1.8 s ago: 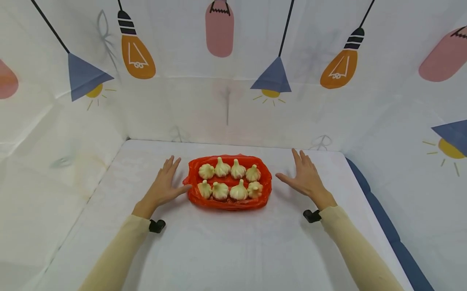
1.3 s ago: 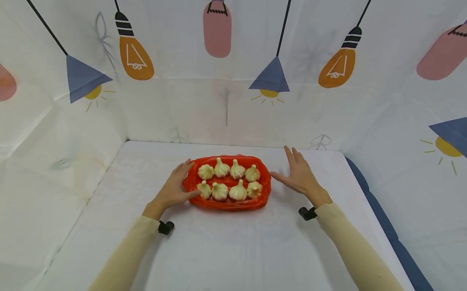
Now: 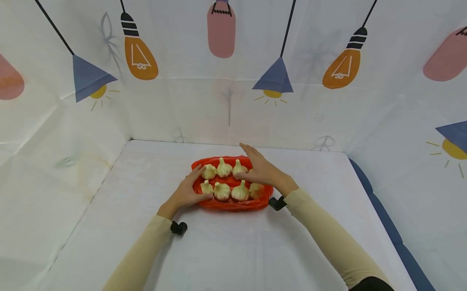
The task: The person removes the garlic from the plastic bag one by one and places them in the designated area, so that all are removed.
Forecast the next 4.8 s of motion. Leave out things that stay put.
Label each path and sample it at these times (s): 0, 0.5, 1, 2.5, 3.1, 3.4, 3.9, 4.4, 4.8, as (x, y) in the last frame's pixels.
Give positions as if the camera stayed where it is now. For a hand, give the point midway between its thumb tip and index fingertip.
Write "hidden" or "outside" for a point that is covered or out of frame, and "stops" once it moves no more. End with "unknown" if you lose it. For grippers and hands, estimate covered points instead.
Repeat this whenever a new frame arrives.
white garlic bulb: (209, 172) (209, 172) (209, 172) (205, 176) (207, 175) (209, 174) (216, 166) (226, 164) (242, 162)

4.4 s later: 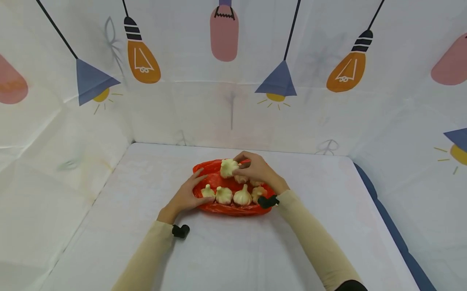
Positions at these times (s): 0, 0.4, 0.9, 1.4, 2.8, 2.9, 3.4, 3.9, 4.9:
white garlic bulb: (228, 168) (245, 166) (260, 162) (275, 167) (288, 176) (288, 175) (289, 173) (287, 175) (286, 176)
right hand: (233, 169) (249, 167) (267, 163) (281, 169) (295, 179) stops

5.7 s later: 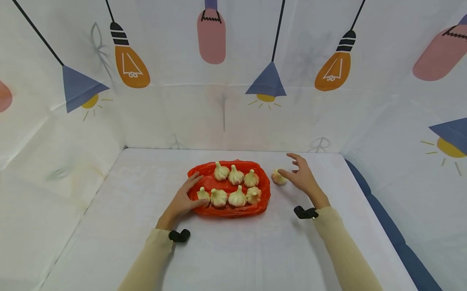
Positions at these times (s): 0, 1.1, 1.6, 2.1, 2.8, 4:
right hand: (285, 163) (231, 165) (215, 177) (208, 187) (204, 197) (201, 200)

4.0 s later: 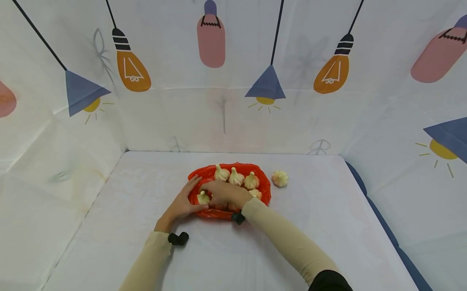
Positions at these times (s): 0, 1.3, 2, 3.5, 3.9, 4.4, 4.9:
white garlic bulb: (204, 198) (204, 198) (203, 199) (208, 188) (211, 183) (220, 176) (233, 171)
right hand: (202, 202) (206, 200) (204, 202) (213, 190) (217, 186) (225, 179) (240, 174)

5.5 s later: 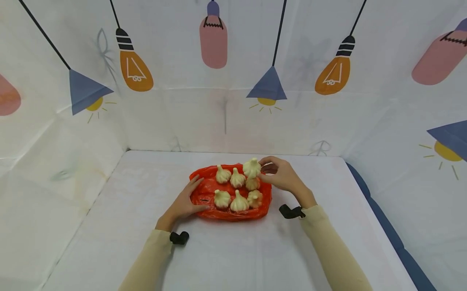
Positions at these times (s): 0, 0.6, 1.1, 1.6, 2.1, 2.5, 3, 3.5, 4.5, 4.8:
white garlic bulb: (252, 168) (266, 170) (277, 170) (286, 170) (293, 172) (298, 175) (300, 178) (301, 180) (298, 183) (298, 183)
right hand: (259, 172) (274, 174) (285, 175) (294, 175) (301, 177) (306, 180) (309, 183) (310, 185) (307, 187) (306, 187)

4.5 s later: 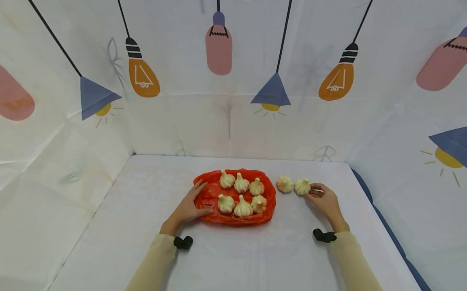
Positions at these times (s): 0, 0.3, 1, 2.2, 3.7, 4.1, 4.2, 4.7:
right hand: (311, 192) (310, 192) (309, 191) (309, 177) (236, 178) (230, 186) (228, 189) (224, 197)

